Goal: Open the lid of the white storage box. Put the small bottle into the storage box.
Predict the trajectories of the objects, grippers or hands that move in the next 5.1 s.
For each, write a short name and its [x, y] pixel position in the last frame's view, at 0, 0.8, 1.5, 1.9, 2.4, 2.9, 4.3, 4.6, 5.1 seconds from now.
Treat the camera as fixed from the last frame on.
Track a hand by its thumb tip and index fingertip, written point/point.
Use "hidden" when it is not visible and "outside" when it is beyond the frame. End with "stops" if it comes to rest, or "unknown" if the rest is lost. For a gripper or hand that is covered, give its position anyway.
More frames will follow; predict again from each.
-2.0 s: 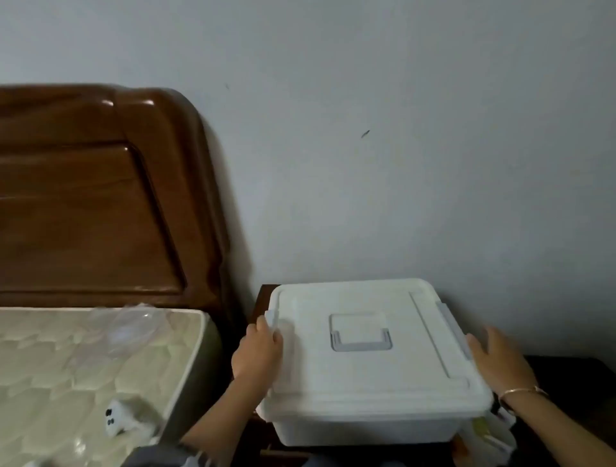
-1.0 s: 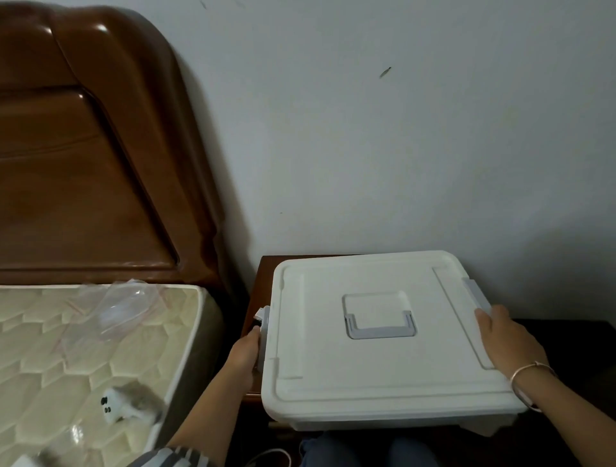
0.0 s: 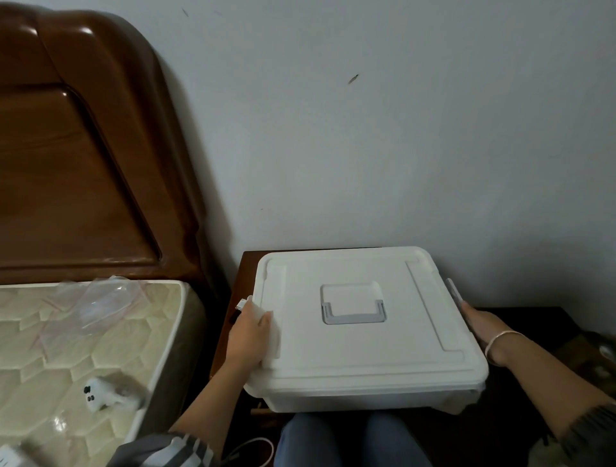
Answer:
white storage box lid: [358, 318] [357, 317] [345, 170] [341, 203] [339, 215] stops
small white nail polish bottle: [232, 342] [232, 342] [232, 342] [232, 342] [232, 342] [232, 342] [232, 342] [232, 342] [224, 351]
left hand: [267, 309]/[253, 297] [265, 302]/[255, 296] [263, 176]/[272, 180] [276, 202]/[280, 198] [278, 213]/[279, 205] [266, 218]/[253, 211] [192, 378]/[193, 351] [226, 355]/[229, 323] [227, 359]/[225, 336]
right hand: [453, 298]/[449, 320] [448, 285]/[432, 303] [432, 169]/[424, 182] [406, 200]/[403, 207] [399, 210]/[395, 213] [402, 212]/[411, 210] [229, 380]/[229, 346] [232, 362]/[238, 331] [238, 353]/[245, 347]

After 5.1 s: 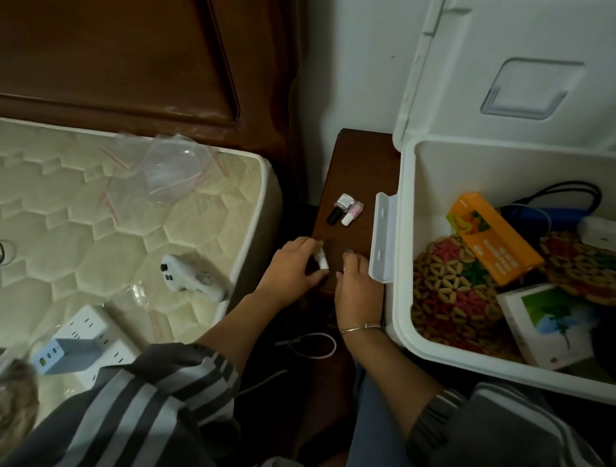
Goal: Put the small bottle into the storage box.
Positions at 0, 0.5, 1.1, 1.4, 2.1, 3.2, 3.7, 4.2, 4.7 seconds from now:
small white nail polish bottle: [321, 257] [253, 286] [401, 331] [478, 340] [478, 196] hidden [402, 209] stops
small mauve nail polish bottle: [348, 253] [298, 289] [505, 320] [576, 325] [571, 231] [565, 229] [512, 210] [428, 202] [419, 208]
left hand: [326, 268]/[323, 239] [240, 259]/[274, 290] [412, 302]/[436, 309] [498, 306]/[507, 315] [498, 201]/[479, 199] [419, 197]/[418, 195] [437, 183]/[428, 153] [418, 177]/[430, 169] [413, 179]/[422, 161]
right hand: [344, 265]/[349, 258] [307, 292]/[286, 287] [574, 353]/[530, 335] outside/[605, 336] [609, 197]/[599, 247] [599, 198]/[604, 244] [519, 177]/[535, 209] [426, 201]/[426, 206] [421, 201]/[422, 206]

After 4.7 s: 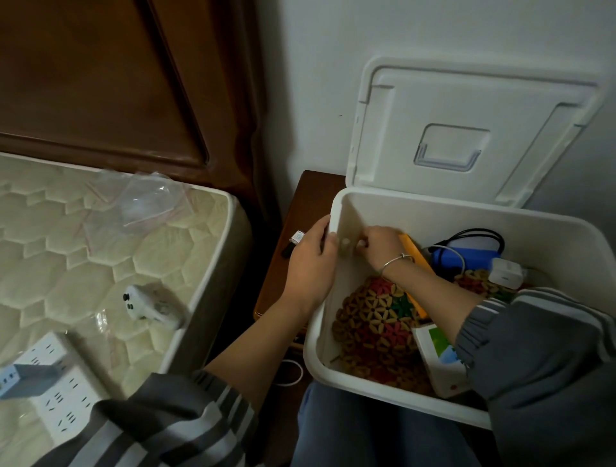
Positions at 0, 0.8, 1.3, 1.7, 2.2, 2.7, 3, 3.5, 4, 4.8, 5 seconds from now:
clear nail polish bottle with black cap: [294, 243] [294, 243] [294, 243] [294, 243] [293, 243] [264, 258] [206, 298] [184, 297] [328, 263] hidden hidden
pink nail polish bottle with white cap: hidden hidden [299, 251] [299, 251] [302, 245] [299, 265] [271, 283] [206, 342] [424, 270] [467, 259] [472, 257]
left hand: [332, 228]/[342, 212] [315, 235]/[317, 221] [183, 311]/[188, 293] [225, 288]/[228, 270] [282, 256]/[286, 237] [251, 262]/[254, 251] [196, 295]/[203, 288] [151, 287]/[163, 279] [324, 232]/[325, 229] [355, 248]/[355, 246] [357, 249]/[356, 248]
right hand: [362, 240]/[363, 244] [386, 244]/[380, 236] [218, 328]/[213, 311] [280, 294]/[289, 271] [292, 270]/[303, 239] [294, 271]/[300, 259] [278, 284]/[275, 277] [231, 327]/[217, 324] [429, 264]/[420, 252] [460, 254]/[462, 249] [463, 250]/[466, 247]

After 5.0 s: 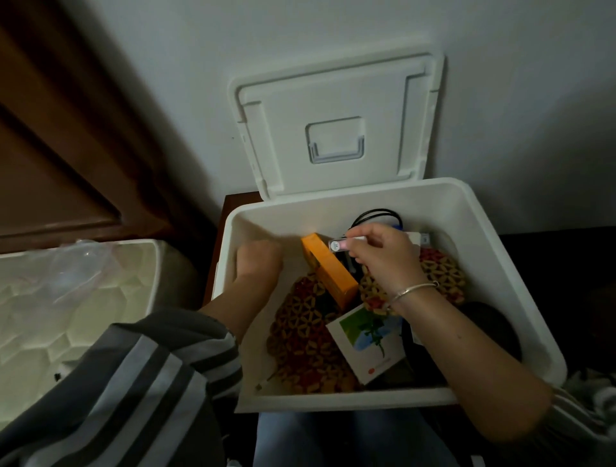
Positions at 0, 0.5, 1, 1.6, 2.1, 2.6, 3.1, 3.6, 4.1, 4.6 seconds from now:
pink nail polish bottle with white cap: [343, 245] [346, 250] [277, 267] [275, 262] [276, 266] [274, 264] [269, 265] [268, 266] [266, 267] [239, 290]
left hand: [273, 261]/[275, 260] [272, 260]/[274, 244] [227, 264]/[238, 261] [225, 265]/[226, 249] [226, 264]/[223, 246] [225, 263]/[220, 245] [226, 263]/[220, 247] [226, 264]/[220, 247] [228, 262]/[221, 247] [233, 270]/[233, 263]
right hand: [342, 239]/[344, 235] [341, 245]/[347, 239] [280, 265]/[281, 257] [284, 255]/[286, 259] [284, 262]/[288, 260] [282, 256]/[285, 256] [278, 260]/[282, 256] [267, 281]/[280, 261] [270, 268]/[280, 257] [401, 259]/[401, 245]

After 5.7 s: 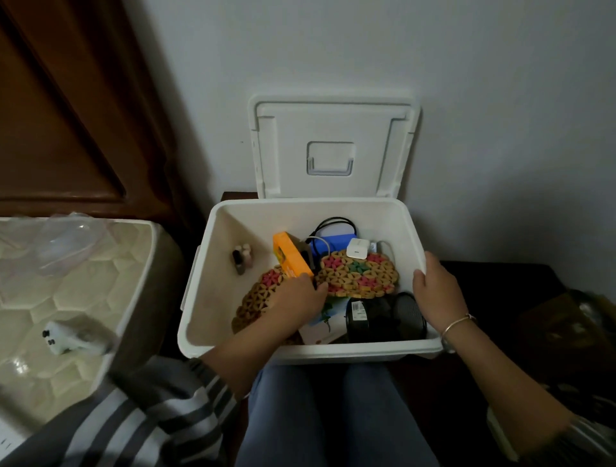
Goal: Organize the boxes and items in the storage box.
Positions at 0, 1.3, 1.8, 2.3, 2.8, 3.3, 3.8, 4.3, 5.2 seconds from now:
green and white medicine box: [324, 323] [251, 236] [241, 226] [236, 223] [234, 225] [237, 227] [238, 228] [240, 230] [243, 231]
black mesh pen holder: [399, 317] [399, 317] [399, 317] [343, 322] [341, 313] [335, 322] [365, 275] [323, 237] [316, 252]
woven flower-pattern trivet: [357, 274] [357, 274] [357, 274] [357, 274] [320, 272] [305, 287] stops
left hand: [324, 280]/[306, 290] [224, 248]/[234, 243] [236, 249]/[243, 235] [233, 245]/[238, 231] [230, 246]/[238, 234] [234, 247]/[239, 237] [234, 247]/[240, 235] [237, 249]/[242, 239] [239, 250]/[245, 241]
right hand: [418, 269]/[421, 259] [417, 271]/[421, 262] [356, 270]/[355, 256] [346, 345]/[336, 294] [364, 302]/[346, 265] [355, 321]/[365, 297] [412, 254]/[399, 249] [361, 226]/[356, 219] [377, 295]/[366, 296]

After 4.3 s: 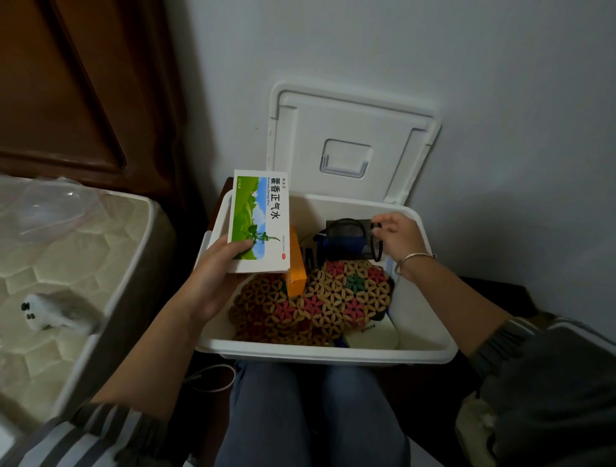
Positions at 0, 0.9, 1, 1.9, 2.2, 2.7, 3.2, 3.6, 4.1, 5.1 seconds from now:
green and white medicine box: [260, 221] [263, 223] [264, 225] [288, 265] [288, 265] [292, 270] [290, 271] [287, 271] [287, 265] [144, 222]
black mesh pen holder: [352, 240] [346, 258] stops
black pouch with red trim: [382, 312] [379, 312] [378, 313] [368, 302] [372, 295] [396, 295] [406, 297] [393, 299] [418, 264] [185, 216]
woven flower-pattern trivet: [346, 293] [346, 293] [346, 293] [343, 291] [344, 289] [360, 304] [383, 312] [370, 308] [327, 316] [327, 316]
left hand: [253, 240]/[257, 230] [254, 242]/[259, 232] [257, 246]/[260, 236] [284, 279]/[286, 273] [284, 279]/[288, 274] [285, 281]/[293, 279] [283, 284]/[291, 282] [280, 284]/[288, 282] [280, 280]/[285, 274] [186, 225]/[196, 215]
right hand: [376, 231]/[372, 224] [382, 301]/[372, 301] [382, 298]/[370, 296] [372, 294]/[370, 292] [369, 286]/[366, 287] [386, 285]/[401, 277] [398, 289]/[405, 275] [388, 288]/[389, 281] [443, 254]/[441, 248] [318, 250]/[321, 259]

